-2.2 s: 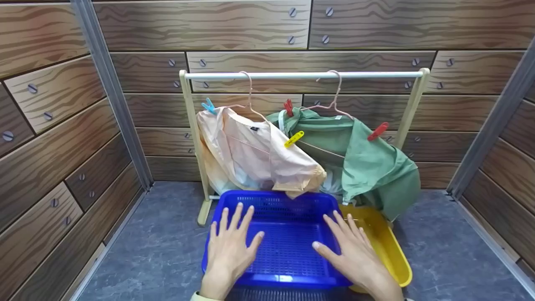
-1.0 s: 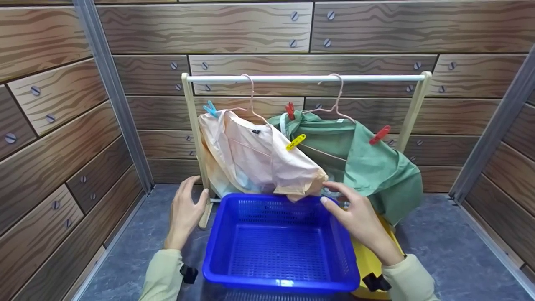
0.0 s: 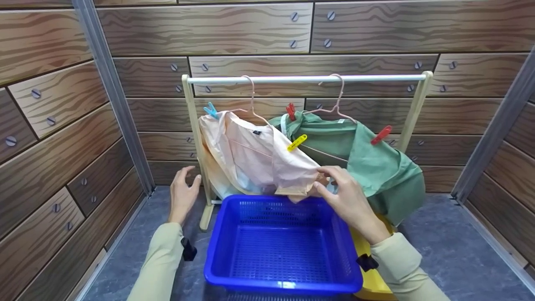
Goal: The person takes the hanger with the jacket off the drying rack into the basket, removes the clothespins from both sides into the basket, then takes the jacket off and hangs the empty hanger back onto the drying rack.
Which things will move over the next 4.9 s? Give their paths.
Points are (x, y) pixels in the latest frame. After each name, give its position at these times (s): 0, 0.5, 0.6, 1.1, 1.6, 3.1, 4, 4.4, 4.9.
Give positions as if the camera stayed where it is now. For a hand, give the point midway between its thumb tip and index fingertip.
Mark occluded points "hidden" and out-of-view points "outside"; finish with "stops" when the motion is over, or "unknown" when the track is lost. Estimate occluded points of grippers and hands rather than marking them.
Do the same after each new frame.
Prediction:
peach jacket: (257, 161) (257, 161) (257, 161) (257, 161) (256, 160) (258, 158) (267, 154) (272, 153) (280, 159)
pink wire hanger: (252, 115) (252, 115) (252, 115) (252, 115) (253, 116) (255, 113) (260, 105) (268, 103) (279, 110)
yellow clothespin: (298, 143) (298, 143) (298, 143) (298, 143) (298, 143) (303, 136) (313, 127) (325, 125) (337, 133)
light blue clothespin: (211, 110) (211, 110) (211, 110) (211, 110) (211, 110) (213, 111) (214, 110) (220, 108) (225, 116)
left hand: (208, 175) (206, 171) (207, 168) (210, 162) (209, 161) (209, 160) (208, 160) (209, 160) (207, 164)
right hand: (322, 180) (323, 171) (323, 170) (319, 168) (311, 164) (312, 150) (322, 141) (333, 140) (346, 147)

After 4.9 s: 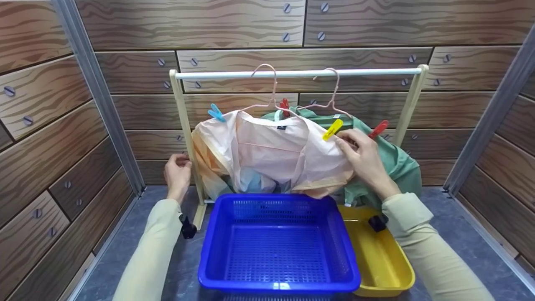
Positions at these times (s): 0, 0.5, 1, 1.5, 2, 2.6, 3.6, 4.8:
peach jacket: (274, 156) (274, 160) (273, 163) (274, 165) (270, 169) (266, 170) (269, 191) (266, 211)
pink wire hanger: (273, 105) (270, 114) (267, 123) (267, 128) (262, 128) (259, 128) (267, 157) (264, 185)
yellow clothespin: (333, 129) (332, 135) (332, 139) (334, 140) (328, 145) (331, 149) (341, 181) (334, 206)
light blue clothespin: (217, 113) (214, 122) (212, 129) (210, 139) (202, 140) (193, 142) (194, 168) (193, 196)
left hand: (198, 163) (203, 145) (213, 142) (214, 152) (204, 157) (193, 159) (193, 184) (192, 209)
right hand: (342, 143) (340, 149) (341, 154) (343, 156) (343, 164) (345, 166) (354, 197) (347, 218)

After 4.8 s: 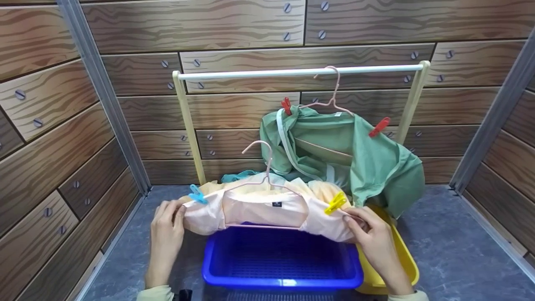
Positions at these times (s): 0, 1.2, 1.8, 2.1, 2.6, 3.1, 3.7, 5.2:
yellow clothespin: (336, 203) (334, 204) (334, 204) (335, 204) (338, 209) (341, 210) (375, 213) (389, 275)
right hand: (349, 215) (347, 216) (346, 213) (347, 207) (347, 212) (355, 212) (383, 212) (365, 228)

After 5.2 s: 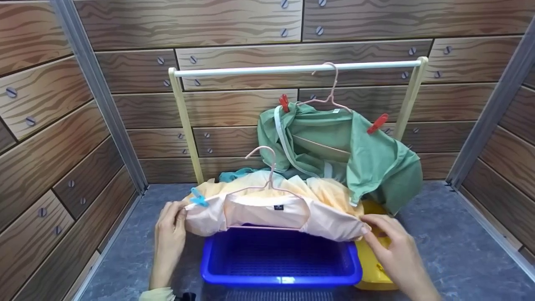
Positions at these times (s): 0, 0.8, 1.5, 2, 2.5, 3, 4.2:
peach jacket: (273, 209) (272, 208) (272, 206) (278, 201) (278, 204) (279, 204) (287, 204)
light blue clothespin: (199, 197) (199, 199) (199, 198) (199, 199) (199, 198) (202, 200) (223, 193)
right hand: (364, 224) (298, 226) (258, 216) (229, 210) (211, 198) (204, 202) (229, 196)

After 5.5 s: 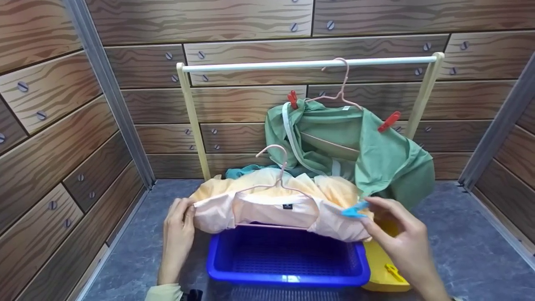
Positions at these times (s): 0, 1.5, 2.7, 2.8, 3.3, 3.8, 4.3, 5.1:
light blue clothespin: (355, 210) (376, 265) stops
right hand: (368, 212) (388, 232) (338, 204) (345, 204) (364, 203) (369, 205) stops

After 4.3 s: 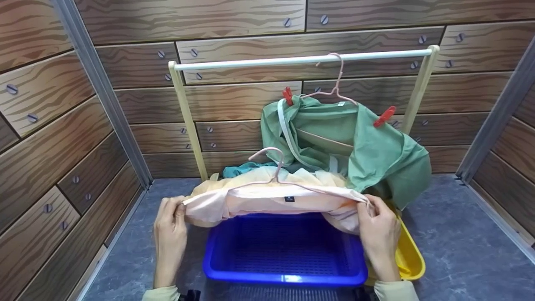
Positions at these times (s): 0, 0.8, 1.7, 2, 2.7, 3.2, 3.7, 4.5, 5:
pink wire hanger: (275, 181) (265, 180) (258, 183) (257, 186) (256, 178) (257, 180) (262, 182) (262, 183) (257, 180)
left hand: (197, 205) (192, 206) (187, 207) (185, 207) (182, 205) (190, 207) stops
right hand: (367, 201) (368, 200) (369, 207) (370, 208) (374, 203) (377, 202) (379, 203) (369, 204) (377, 208)

